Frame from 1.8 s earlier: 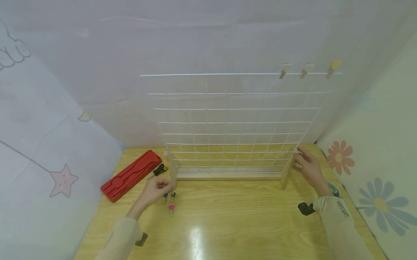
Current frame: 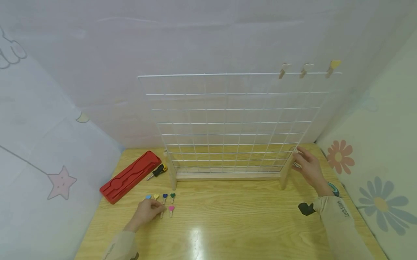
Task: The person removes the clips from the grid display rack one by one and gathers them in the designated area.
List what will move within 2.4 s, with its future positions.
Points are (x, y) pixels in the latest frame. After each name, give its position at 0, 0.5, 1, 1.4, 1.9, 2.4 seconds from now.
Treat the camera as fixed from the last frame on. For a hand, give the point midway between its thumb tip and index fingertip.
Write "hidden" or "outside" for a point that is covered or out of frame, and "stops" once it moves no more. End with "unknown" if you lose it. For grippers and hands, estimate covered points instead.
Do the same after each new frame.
left hand: (159, 208) (159, 208) (157, 207) (161, 189) (189, 160) (218, 131)

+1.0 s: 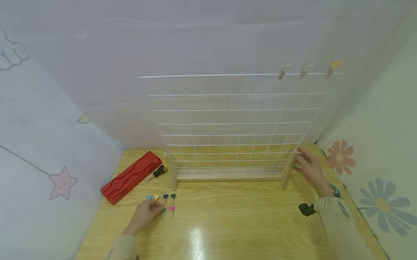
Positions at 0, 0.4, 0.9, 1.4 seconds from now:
left hand: (158, 207) (161, 190) (190, 161) (219, 132)

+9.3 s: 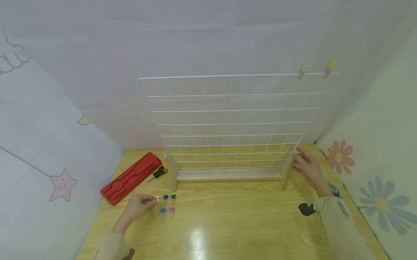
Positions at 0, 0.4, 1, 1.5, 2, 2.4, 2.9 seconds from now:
white heart wooden clip: (158, 201) (155, 212) (155, 213) (155, 213) (154, 213) (154, 213) hidden
left hand: (152, 201) (150, 209) (149, 212) (147, 210) (155, 192) (179, 172) (220, 140)

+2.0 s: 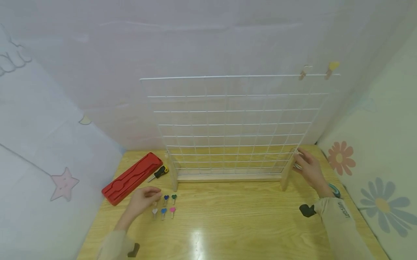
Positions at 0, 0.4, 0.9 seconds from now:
left hand: (156, 192) (180, 172) (221, 140)

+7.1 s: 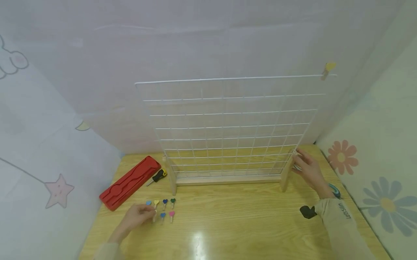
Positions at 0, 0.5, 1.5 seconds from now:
white heart wooden clip: (155, 212) (148, 220) (145, 218)
left hand: (150, 212) (143, 218) (137, 198)

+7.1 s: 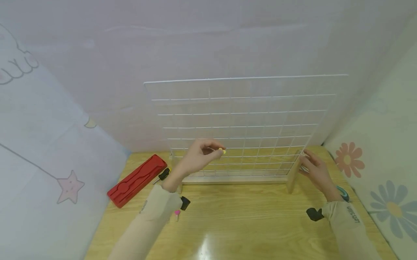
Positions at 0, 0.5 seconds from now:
yellow heart wooden clip: (223, 152) (177, 181)
left hand: (219, 152) (173, 181)

